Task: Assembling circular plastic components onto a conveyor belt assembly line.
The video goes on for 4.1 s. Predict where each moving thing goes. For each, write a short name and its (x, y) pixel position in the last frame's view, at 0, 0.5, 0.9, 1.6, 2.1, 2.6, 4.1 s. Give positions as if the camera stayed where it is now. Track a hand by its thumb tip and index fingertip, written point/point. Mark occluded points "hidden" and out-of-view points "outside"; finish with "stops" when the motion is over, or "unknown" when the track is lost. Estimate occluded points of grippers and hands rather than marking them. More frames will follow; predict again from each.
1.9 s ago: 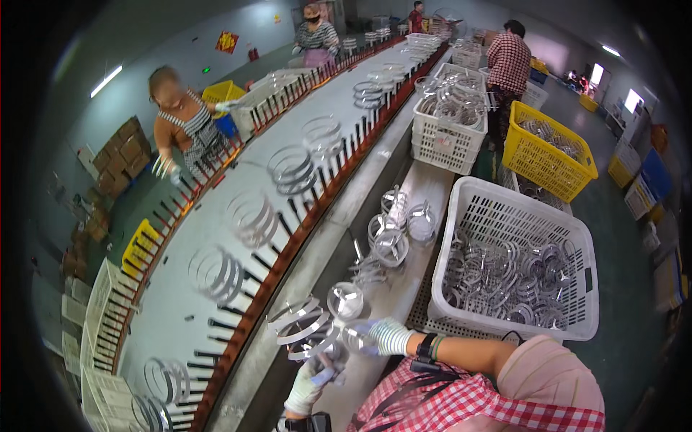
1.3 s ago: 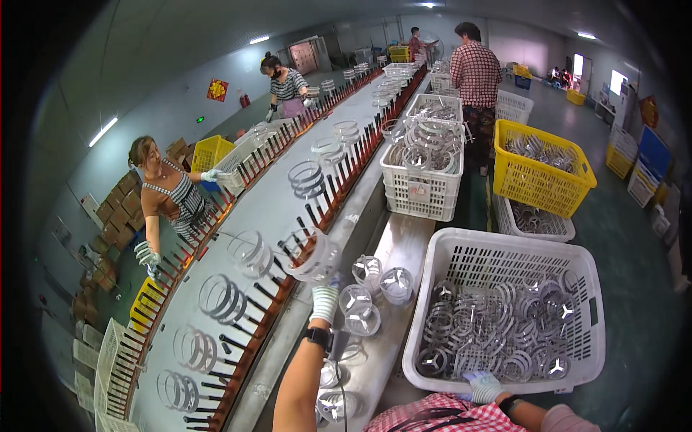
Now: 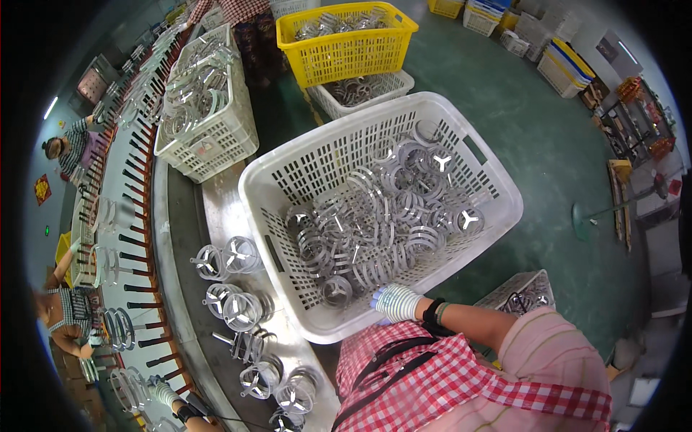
stacked ring fixture: (130, 389) (150, 419) outside outside outside hidden hidden
stacked ring fixture: hidden hidden hidden (353, 260) (290, 281) (276, 268) (128, 400)
left hand: (152, 377)/(149, 377) (177, 407)/(165, 398) outside outside (234, 324)/(220, 299) (255, 301)/(250, 300) (143, 389)/(147, 388)
right hand: (383, 322)/(380, 304) (342, 277)/(347, 271) (320, 279)/(322, 279) (353, 262)/(357, 257) (287, 268)/(295, 255) (235, 188)/(236, 184) (217, 239)/(213, 230)

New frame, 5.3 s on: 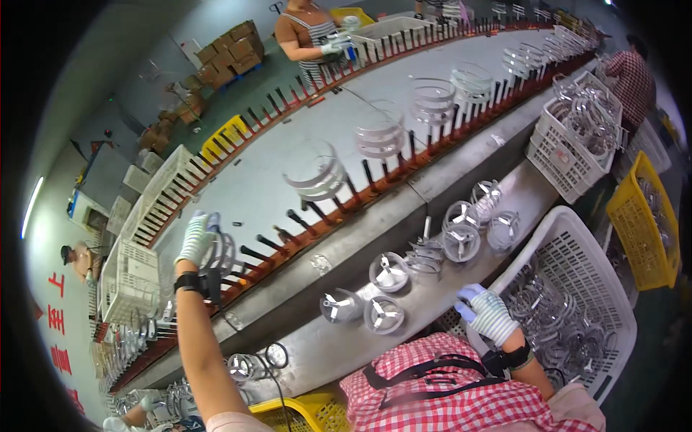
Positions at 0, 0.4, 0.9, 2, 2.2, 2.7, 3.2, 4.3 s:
stacked ring fixture: (218, 253) (196, 264) (196, 264) hidden hidden hidden hidden hidden
stacked ring fixture: (341, 307) (341, 307) (352, 302) (384, 108) (365, 115) (340, 147) (300, 184) hidden
left hand: (211, 223)/(210, 220) (314, 283)/(316, 265) (381, 303)/(376, 300) (393, 133)/(397, 137) (388, 134)/(389, 135) (350, 174)/(346, 174) (426, 266)/(412, 241) (535, 394)/(539, 376)
right hand: (460, 308)/(463, 296) (440, 315)/(443, 305) (489, 323)/(490, 318) (523, 376)/(520, 382) (524, 373)/(521, 380) (527, 372)/(524, 377) (525, 376)/(521, 380) (616, 380)/(615, 383)

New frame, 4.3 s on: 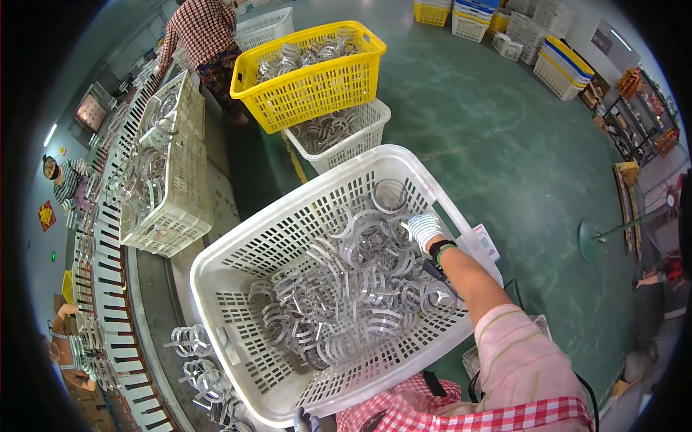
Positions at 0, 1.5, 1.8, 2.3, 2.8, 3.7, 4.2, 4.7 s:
stacked ring fixture: (398, 232) (271, 388) outside outside outside outside stops
stacked ring fixture: hidden hidden (365, 232) (360, 255) outside outside outside outside
gray plastic ring: hidden hidden hidden hidden hidden hidden (310, 260) outside
left hand: (316, 422)/(302, 411) (294, 419)/(313, 410) outside outside outside outside outside outside
right hand: (412, 229)/(416, 230) (371, 194)/(381, 197) (372, 199)/(379, 199) (376, 242)/(375, 233) outside (319, 261)/(312, 251) (311, 253)/(305, 246) outside

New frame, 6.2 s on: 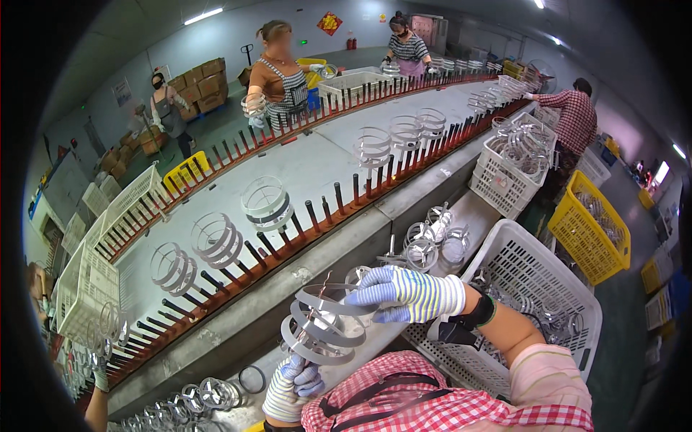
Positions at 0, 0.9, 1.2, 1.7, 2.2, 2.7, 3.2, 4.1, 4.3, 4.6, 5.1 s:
stacked ring fixture: (323, 329) (315, 291) (322, 277) (376, 230) (414, 198) (360, 209) (394, 152) (368, 154) (368, 154) (368, 154) hidden
gray plastic ring: (335, 299) (327, 227) (336, 211) (400, 178) (439, 157) (363, 189) (400, 140) (379, 141) (379, 141) hidden hidden
stacked ring fixture: (330, 321) (330, 321) (330, 321) (330, 321) (330, 321) (330, 321) (395, 243) (432, 201) (419, 218) (404, 225) (383, 283)
left hand: (295, 355)/(308, 360) (297, 327)/(309, 332) (302, 316)/(319, 317) (351, 292)/(343, 282) (386, 260)/(378, 252) (366, 243)/(369, 244) (391, 185)/(390, 181) (434, 224)/(427, 216) (440, 229)/(436, 225) (432, 232)/(429, 238) (434, 262)/(425, 269)
right hand: (379, 319)/(347, 300) (355, 283)/(346, 263) (354, 270)/(350, 252) (366, 237)/(358, 205) (402, 205)/(396, 185) (397, 225)/(393, 220) (406, 238)/(405, 240) (448, 223)/(442, 224) (444, 230)/(436, 233) (488, 235)/(480, 240) (487, 264)/(487, 267)

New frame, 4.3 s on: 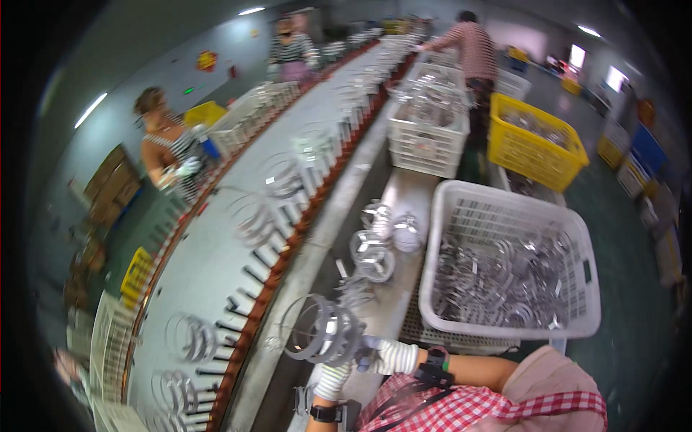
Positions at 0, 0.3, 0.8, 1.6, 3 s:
stacked ring fixture: (322, 329) (318, 328) (338, 376) (346, 370) (228, 249)
left hand: (354, 343)/(350, 330) (350, 336)/(351, 336) (369, 368)/(365, 370) (381, 368)/(379, 367) (257, 261)/(251, 267)
right hand: (362, 337)/(352, 347) (433, 300)/(424, 308) (450, 275)/(452, 276) (457, 270)/(455, 268) (497, 256)/(499, 257)

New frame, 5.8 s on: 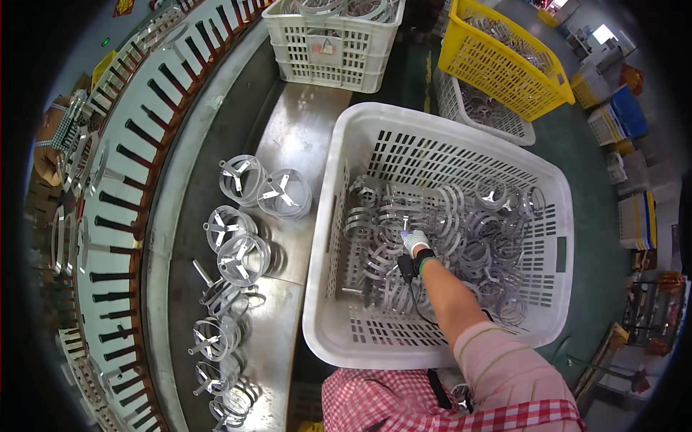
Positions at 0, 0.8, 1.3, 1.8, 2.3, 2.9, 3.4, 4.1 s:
stacked ring fixture: (400, 225) (349, 324) (263, 407) (287, 407) (249, 415) (101, 360) stops
stacked ring fixture: hidden (399, 250) (391, 259) (387, 284) (382, 279) (406, 270) (373, 297) (111, 309)
left hand: outside (365, 348)/(351, 321) (294, 398)/(295, 383) (317, 408)/(311, 397) (281, 412)/(289, 391) (113, 348)/(105, 343) (137, 346)/(131, 338) (183, 316)/(194, 295)
right hand: (402, 231)/(411, 236) (369, 331)/(363, 322) (387, 277)/(388, 273) (382, 301)/(386, 294) (392, 283)/(394, 279) (426, 265)/(429, 265) (406, 298)/(410, 293) (304, 412)/(270, 396)

